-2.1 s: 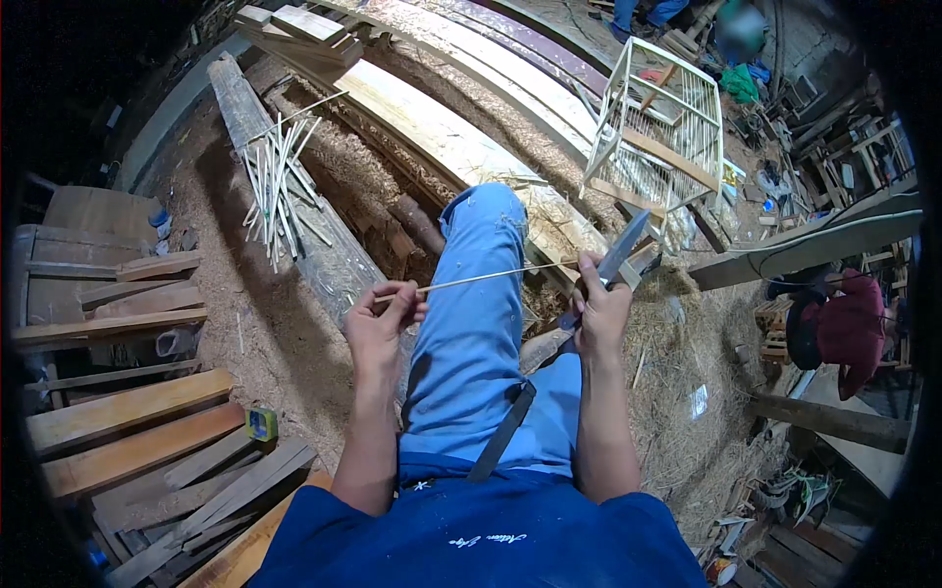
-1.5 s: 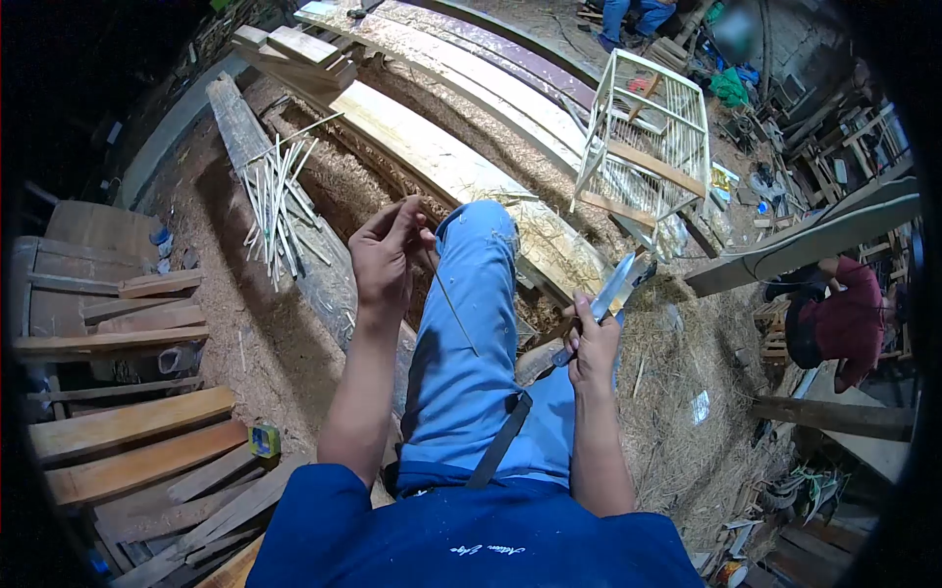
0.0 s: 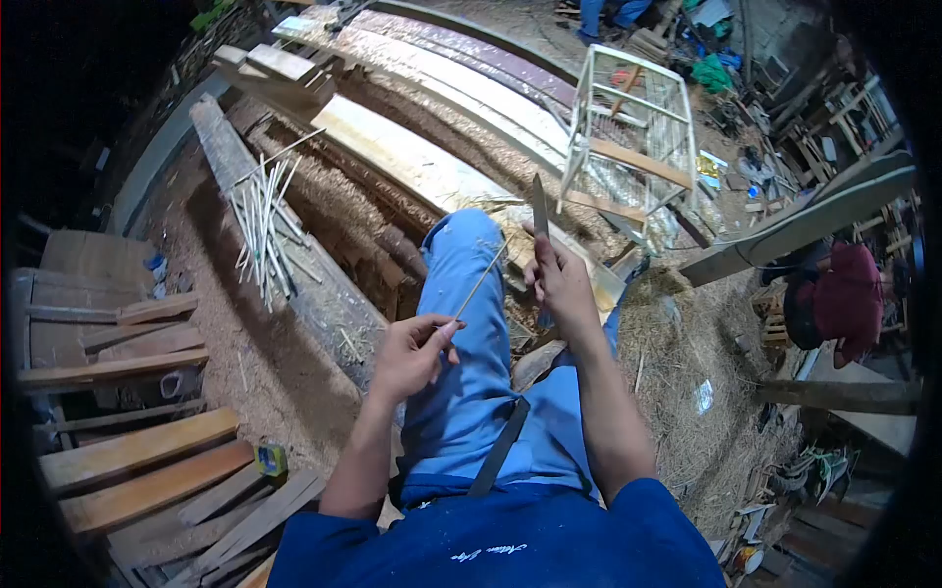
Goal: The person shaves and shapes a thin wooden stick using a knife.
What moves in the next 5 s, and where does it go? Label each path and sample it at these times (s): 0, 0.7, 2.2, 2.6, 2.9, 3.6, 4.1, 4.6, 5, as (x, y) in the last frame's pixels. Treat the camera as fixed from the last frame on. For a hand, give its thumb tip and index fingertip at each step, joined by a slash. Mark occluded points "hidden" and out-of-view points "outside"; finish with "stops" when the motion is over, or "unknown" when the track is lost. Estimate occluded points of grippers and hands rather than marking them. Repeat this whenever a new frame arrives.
thin wooden stick: (473, 293) (457, 297) (457, 293) (451, 314) (439, 356) (451, 313) (448, 316) (447, 319) (443, 324)
steel-bladed knife: (542, 243) (465, 309) (462, 301) (463, 305) (467, 299) (463, 308) (462, 309) (460, 312) (458, 316)
left hand: (453, 325)/(462, 326) (446, 330)/(444, 329) (446, 322)/(449, 320) (439, 348)/(441, 341) (427, 390)/(431, 384) (440, 343)/(444, 339) (438, 343)/(443, 333) (435, 348)/(442, 333) (432, 359)/(439, 342)
right hand: (537, 235)/(518, 240) (468, 317)/(468, 297) (461, 304)/(477, 308) (455, 311)/(478, 318) (462, 305)/(479, 311) (458, 315)/(475, 320) (457, 314)/(479, 318) (452, 317)/(476, 321) (447, 320)/(473, 327)

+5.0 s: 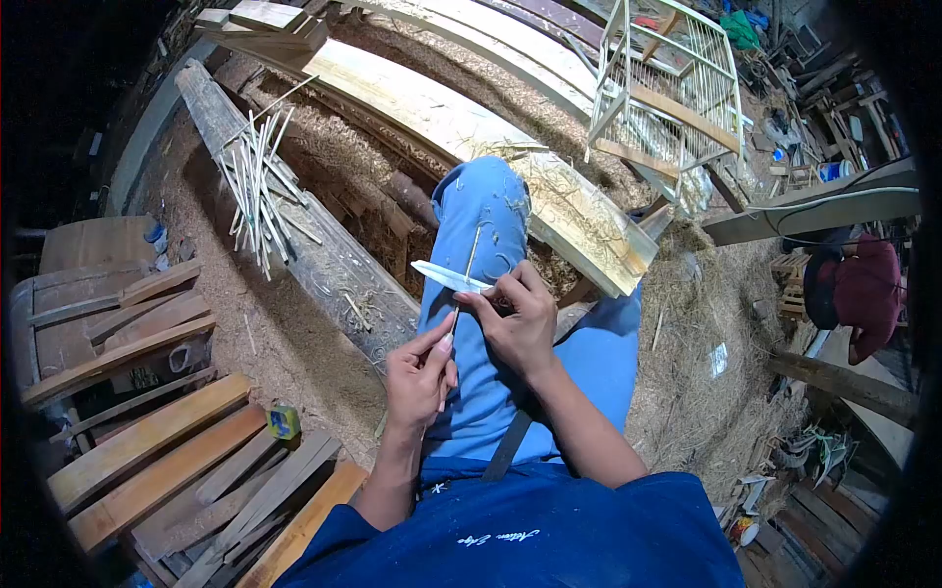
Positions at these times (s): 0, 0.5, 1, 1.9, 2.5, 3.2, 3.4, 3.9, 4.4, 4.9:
thin wooden stick: (461, 297) (457, 324) (475, 281) (471, 258) (444, 334) (459, 290) (454, 307) (444, 337) (474, 265) (445, 324)
steel-bladed knife: (478, 290) (520, 268) (551, 278) (474, 280) (481, 265) (477, 275) (477, 275) (486, 265) (480, 296) (481, 285)
left hand: (449, 339)/(456, 317) (443, 363)/(451, 341) (462, 312)/(469, 294) (453, 290)/(460, 288) (427, 370)/(434, 359) (439, 323)/(451, 314) (434, 343)/(446, 333) (426, 367)/(436, 359) (460, 297)/(465, 292) (428, 360)/(437, 346)
right hand: (466, 295)/(495, 301) (510, 270)/(517, 264) (564, 272)/(556, 247) (504, 311)/(478, 271) (504, 301)/(484, 262) (503, 307)/(480, 269) (505, 308)/(480, 270) (508, 299)/(492, 263) (503, 323)/(484, 290) (501, 317)/(483, 280)

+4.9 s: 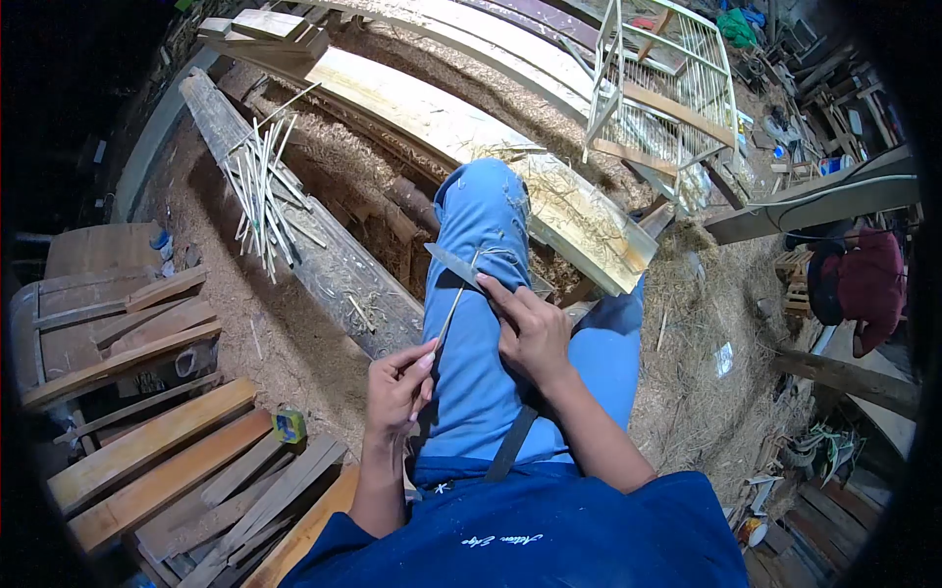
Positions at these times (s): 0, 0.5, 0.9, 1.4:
thin wooden stick: (446, 322) (463, 280) (465, 269) (438, 333)
left hand: (429, 357)/(438, 344) (446, 315)/(455, 304) (450, 303)/(459, 301) (428, 357)/(433, 346)

